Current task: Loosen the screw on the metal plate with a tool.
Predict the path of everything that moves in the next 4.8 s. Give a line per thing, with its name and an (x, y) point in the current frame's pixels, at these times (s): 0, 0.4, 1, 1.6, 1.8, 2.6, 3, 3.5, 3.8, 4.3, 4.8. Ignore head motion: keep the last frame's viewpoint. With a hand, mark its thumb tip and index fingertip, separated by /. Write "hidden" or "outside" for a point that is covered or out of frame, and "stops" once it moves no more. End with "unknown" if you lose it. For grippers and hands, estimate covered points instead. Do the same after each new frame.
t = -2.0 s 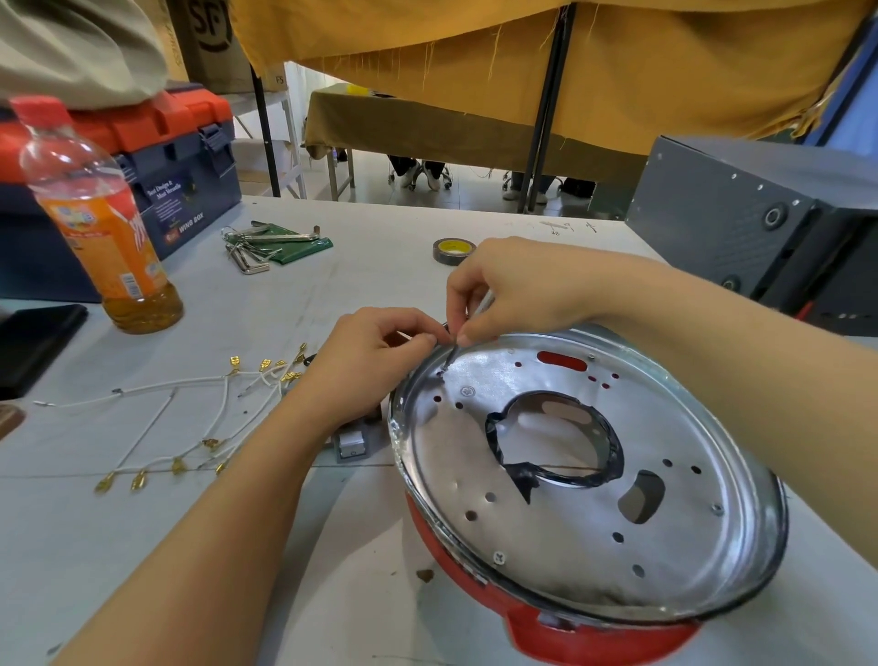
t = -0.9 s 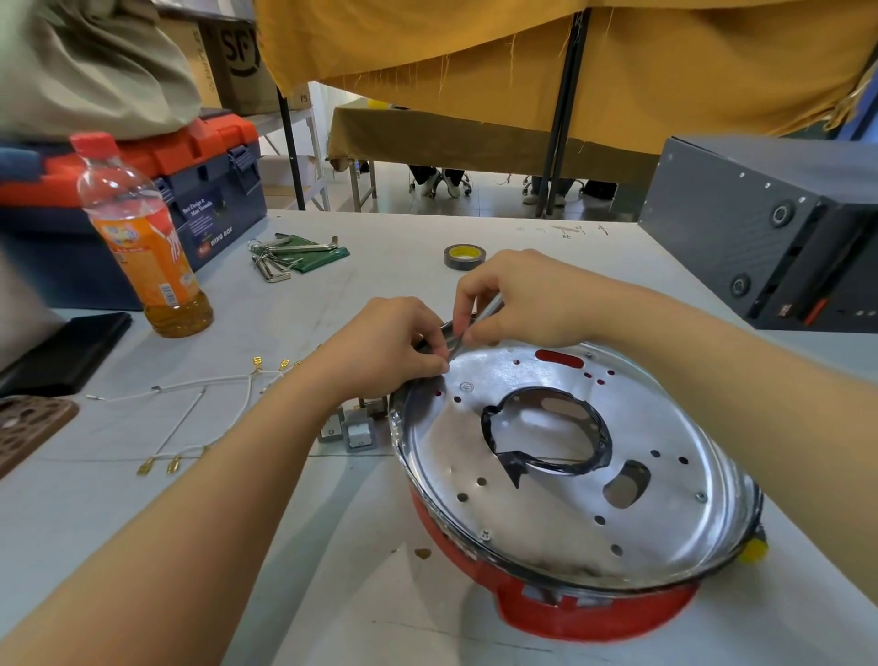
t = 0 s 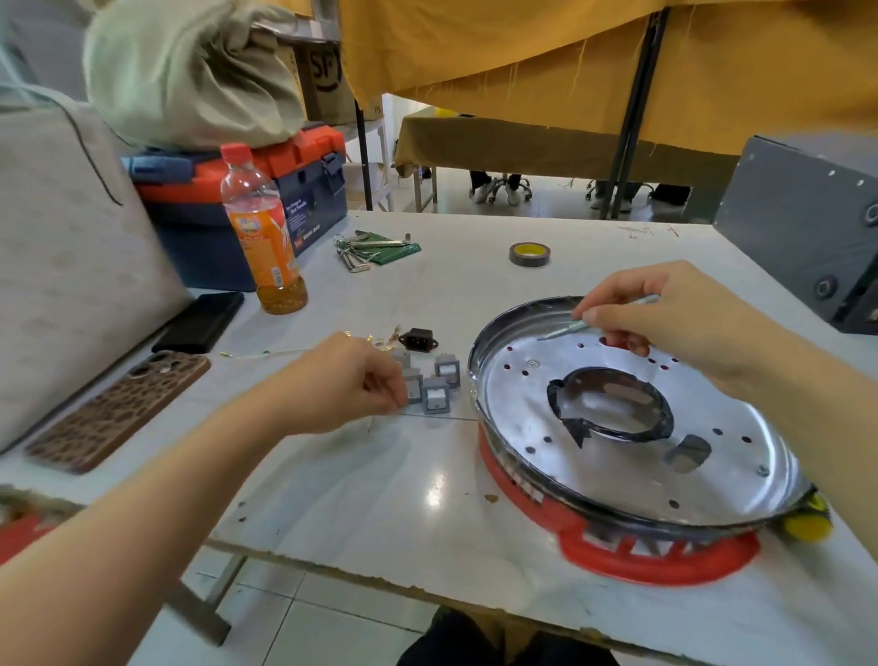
round red cooker base with metal plate: (631, 423) (631, 423) (624, 422) (629, 430) (632, 432) (631, 436) (632, 432) (632, 449) (632, 448) (634, 446) (637, 442)
slim gray screwdriver: (598, 317) (611, 334) (615, 349) (544, 350) (532, 354) (510, 354) (506, 367) (520, 358) (505, 353) stops
small silver screw: (530, 450) (530, 450) (530, 450) (530, 450) (530, 450) (491, 409) (489, 411) (485, 410) (485, 409) (485, 407) (488, 416)
left hand: (397, 402)/(409, 406) (392, 424)/(404, 419) (465, 380)/(462, 386) (485, 327)/(491, 332) (486, 326)/(497, 330) (483, 327)/(498, 333) (482, 327)/(496, 338) (488, 324)/(502, 330) stops
right hand: (579, 312)/(574, 322) (589, 317)/(588, 339) (596, 332)/(588, 358) (522, 353)/(524, 362) (512, 358)/(513, 367) (488, 359)/(505, 369) (489, 364)/(505, 369) (484, 368)/(515, 378) (472, 344)/(507, 383) (477, 370)/(486, 388) (486, 355)/(494, 358)

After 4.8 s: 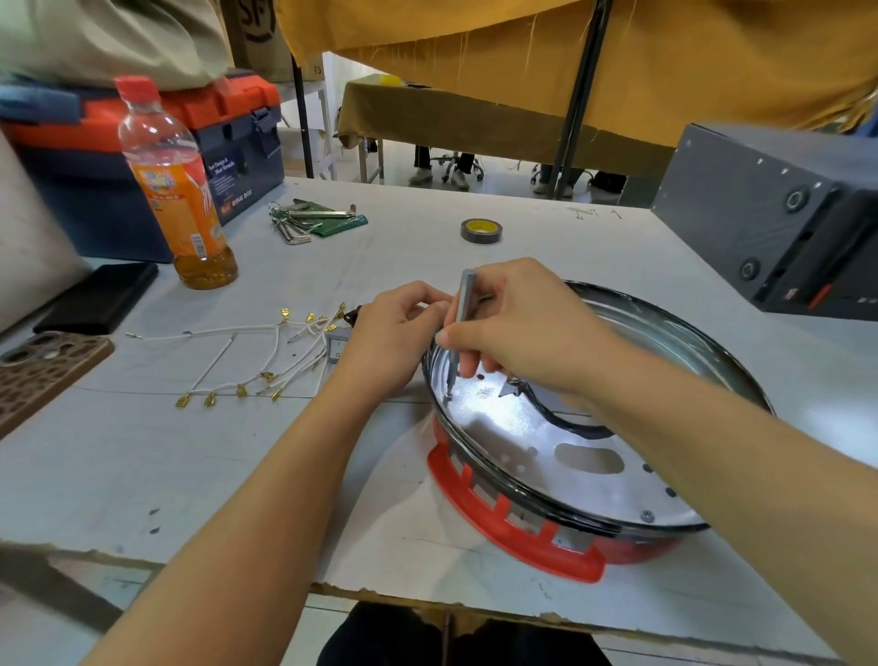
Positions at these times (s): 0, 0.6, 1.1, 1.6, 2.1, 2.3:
right hand: (441, 332)/(450, 336) (446, 296)/(458, 343) (440, 302)/(449, 348) (415, 302)/(435, 356) (436, 309)/(456, 343) (436, 301)/(450, 336)

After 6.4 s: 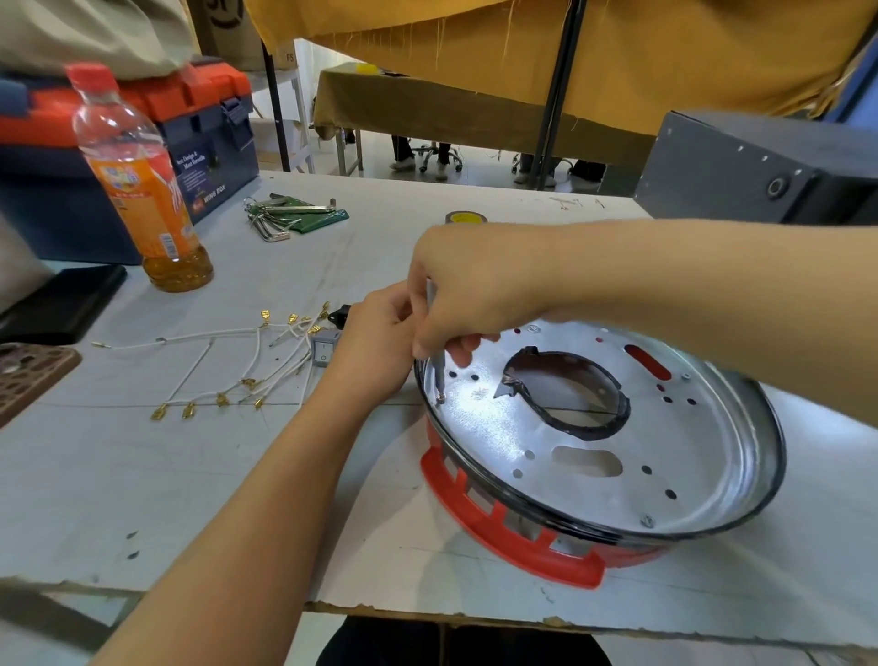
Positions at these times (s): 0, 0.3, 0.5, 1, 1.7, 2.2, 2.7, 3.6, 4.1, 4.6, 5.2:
slim gray screwdriver: hidden (439, 335) (440, 339) (446, 341) (454, 339) (467, 335) (461, 335) (450, 336) (442, 332) (446, 343) (441, 345)
left hand: (422, 312)/(442, 330) (424, 307)/(445, 320) (429, 308)/(440, 324) (435, 306)/(444, 321) (431, 304)/(451, 311) (436, 298)/(449, 306) (435, 300)/(454, 306) (433, 309)/(452, 296) (457, 312)/(463, 318) (457, 361)/(455, 367) (470, 350)/(440, 357)

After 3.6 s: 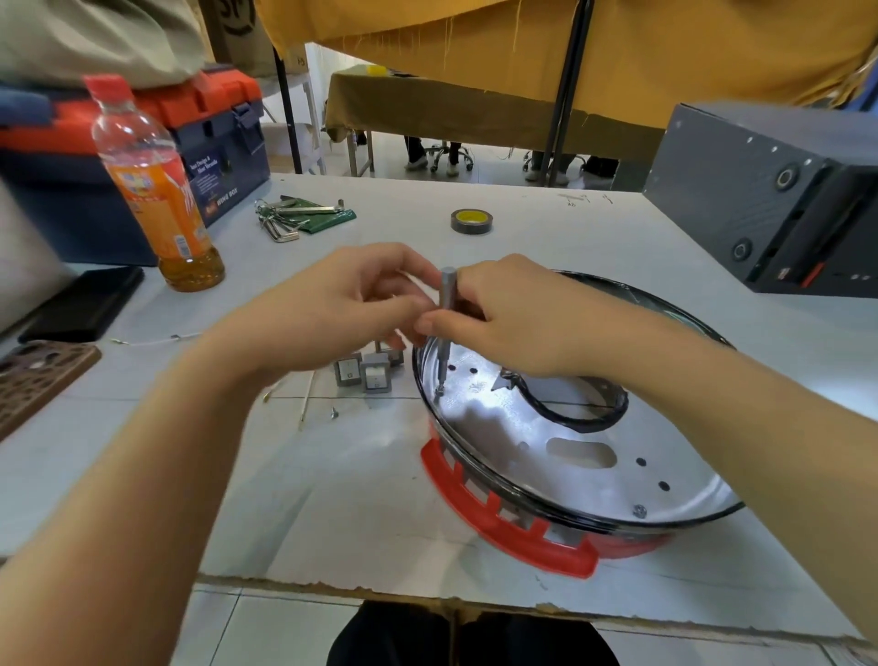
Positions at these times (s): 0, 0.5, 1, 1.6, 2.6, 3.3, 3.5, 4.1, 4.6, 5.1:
slim gray screwdriver: (446, 330) (438, 326) (443, 336) (438, 339) (436, 349) (429, 339) (438, 343) (433, 359) (439, 360) (437, 341)
left hand: (429, 303)/(449, 290) (452, 306)/(459, 312) (454, 354)/(453, 360) (466, 343)/(437, 350) (452, 357)/(443, 359) (438, 350)/(444, 353) (451, 349)/(446, 359) (456, 346)/(419, 348) (464, 341)/(425, 342) (442, 349)/(449, 355)
right hand: (410, 311)/(465, 333) (422, 367)/(468, 350) (459, 442)/(440, 344) (472, 442)/(441, 341) (469, 442)/(442, 344) (471, 442)/(440, 345) (471, 442)/(440, 344) (470, 444)/(440, 344) (469, 442)/(440, 344) (456, 435)/(442, 344)

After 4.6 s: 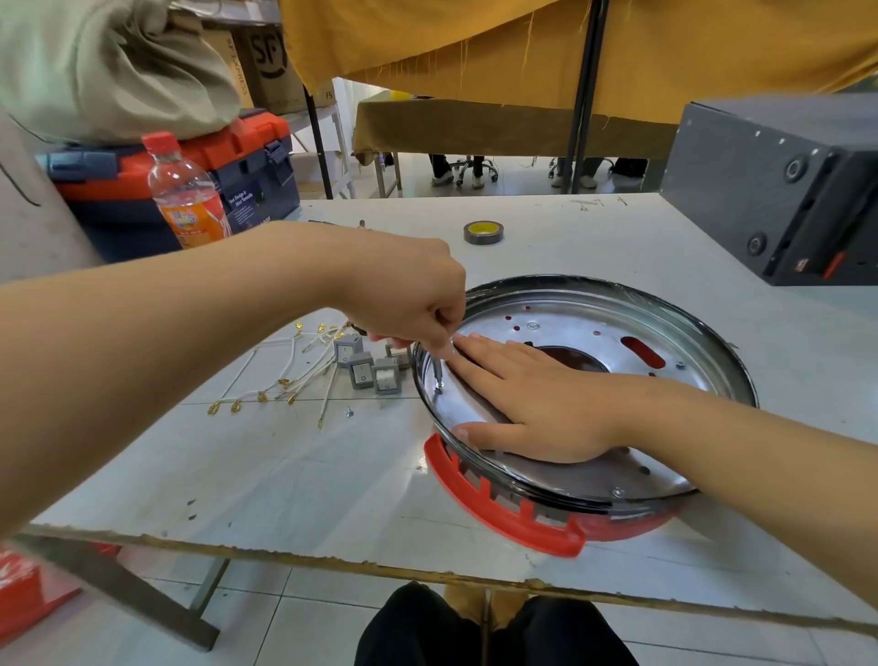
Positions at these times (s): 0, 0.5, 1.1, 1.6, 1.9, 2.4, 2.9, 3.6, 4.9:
slim gray screwdriver: (436, 360) (433, 342) (432, 357) (429, 359) (436, 346) (437, 353) (430, 362) hidden (382, 309)
small silver screw: (439, 391) (439, 391) (439, 391) (438, 392) (437, 391) (438, 392) (438, 390) hidden (436, 316)
left hand: (458, 342)/(423, 344) (439, 350)/(444, 355) (457, 341)/(414, 351) (453, 340)/(408, 349) (451, 349)/(455, 344) (458, 346)/(437, 344) (452, 344)/(429, 346) (444, 376)/(442, 376) (430, 315)/(436, 316)
right hand: (459, 431)/(441, 347) (452, 427)/(443, 346) (457, 429)/(442, 347) (460, 432)/(441, 347) (459, 431)/(441, 347) (460, 432)/(441, 347) (460, 431)/(441, 346) (447, 428)/(426, 349) (432, 304)/(436, 309)

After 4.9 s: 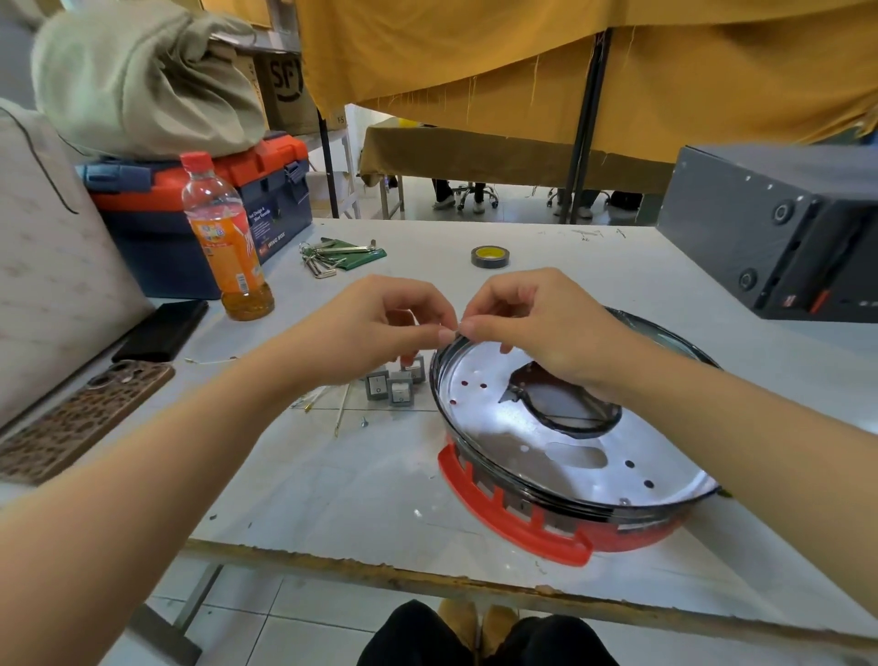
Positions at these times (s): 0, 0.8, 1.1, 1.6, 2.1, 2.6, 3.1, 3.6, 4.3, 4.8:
round red cooker base with metal plate: (583, 426) (583, 426) (589, 420) (586, 416) (574, 414) (559, 409) (543, 429) (546, 430) (540, 421) (536, 424)
slim gray screwdriver: (407, 324) (354, 356) (368, 393) (362, 393) (359, 377) (396, 353) (400, 340) (408, 335) stops
small silver screw: (457, 332) hidden hidden hidden (376, 423) stops
left hand: (451, 331)/(457, 333) (390, 378)/(398, 375) (388, 413)/(394, 415) (377, 408)/(384, 412) (379, 391)/(392, 393) (427, 364)/(418, 358) (407, 336)/(427, 327) (418, 330)/(435, 321) (417, 353)/(417, 333) (417, 341)/(432, 325)
right hand: (454, 321)/(458, 326) (437, 373)/(439, 380) (482, 497)/(434, 410) (455, 475)/(432, 400) (425, 452)/(423, 384) (483, 359)/(462, 356) (518, 396)/(486, 374) (518, 395)/(480, 360) (527, 361)/(497, 332) (557, 371)/(512, 356)

